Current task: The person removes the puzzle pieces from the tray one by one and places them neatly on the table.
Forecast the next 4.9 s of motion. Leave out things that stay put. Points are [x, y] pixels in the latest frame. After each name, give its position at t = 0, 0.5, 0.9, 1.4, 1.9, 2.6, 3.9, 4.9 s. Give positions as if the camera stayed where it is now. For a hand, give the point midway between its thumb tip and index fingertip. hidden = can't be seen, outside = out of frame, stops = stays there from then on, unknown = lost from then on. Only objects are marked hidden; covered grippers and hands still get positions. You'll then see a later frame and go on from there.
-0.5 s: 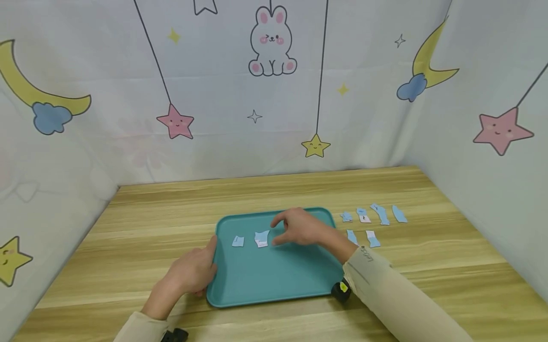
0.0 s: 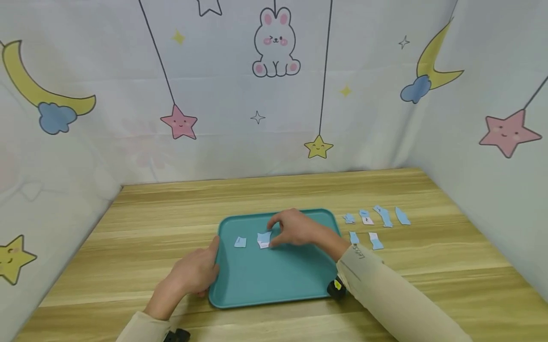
blue and white puzzle piece: [264, 240] [264, 240] [264, 240] [268, 240] [277, 241] [285, 237] [306, 240] [318, 238]
right hand: [264, 237] [263, 239] [263, 238] [267, 237] [276, 238] [285, 236] [305, 239] [317, 237]

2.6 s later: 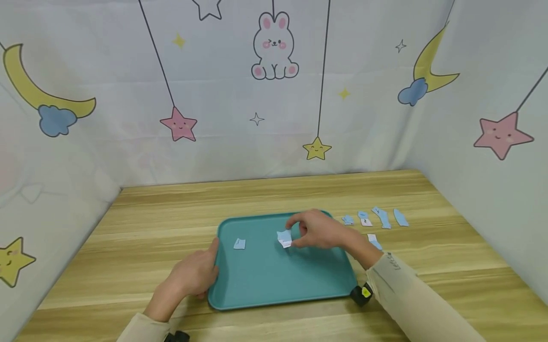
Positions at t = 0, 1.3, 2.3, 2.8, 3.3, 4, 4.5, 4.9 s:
blue and white puzzle piece: [284, 238] [305, 242] [317, 239] [328, 236] [339, 235] [357, 235] [369, 237] [377, 237]
right hand: [284, 237] [304, 240] [316, 238] [327, 235] [339, 236] [356, 235] [365, 235] [374, 236]

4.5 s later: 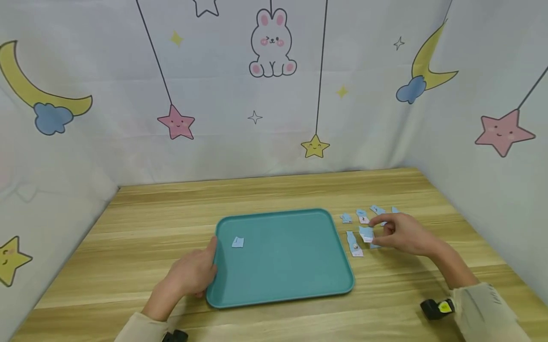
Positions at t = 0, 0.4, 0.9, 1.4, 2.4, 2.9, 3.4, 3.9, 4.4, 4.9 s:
blue and white puzzle piece: [366, 235] [375, 235] [384, 235] [390, 238] stops
right hand: [363, 233] [372, 234] [381, 235] [386, 236] [387, 235] [387, 233] [375, 223] [346, 217] [321, 218] [301, 218]

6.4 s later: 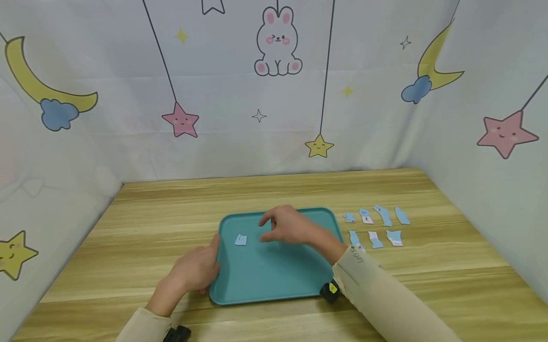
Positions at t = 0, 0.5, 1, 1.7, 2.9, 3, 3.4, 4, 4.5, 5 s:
small blue puzzle piece: [241, 240] [241, 240] [241, 240] [241, 240] [254, 233] [257, 232] [265, 231] [275, 233] [280, 234] [285, 235]
right hand: [255, 232] [247, 237] [242, 240] [241, 239] [253, 230] [256, 229] [264, 229] [273, 231] [279, 232] [284, 234]

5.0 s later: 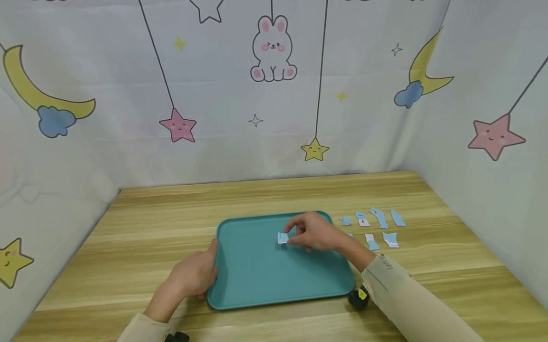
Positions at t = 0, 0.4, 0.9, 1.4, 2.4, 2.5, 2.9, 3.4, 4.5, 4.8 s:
small blue puzzle piece: [283, 238] [290, 237] [295, 235] [302, 238] [317, 235] [319, 234] [326, 233] [336, 232] [357, 233] [360, 234]
right hand: [281, 237] [288, 236] [293, 235] [300, 237] [315, 234] [317, 234] [324, 233] [334, 232] [354, 233] [358, 233]

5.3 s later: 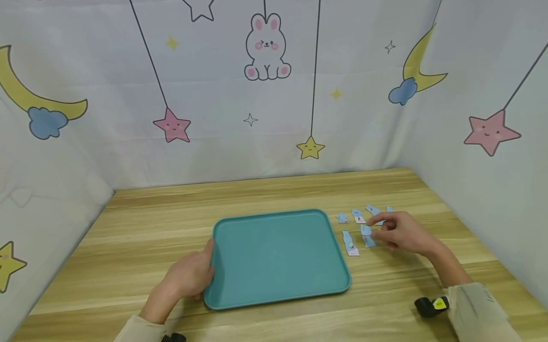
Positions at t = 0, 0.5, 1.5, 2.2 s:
small blue puzzle piece: [366, 230] [381, 229] [403, 231] [404, 233]
right hand: [363, 230] [378, 227] [398, 229] [400, 230]

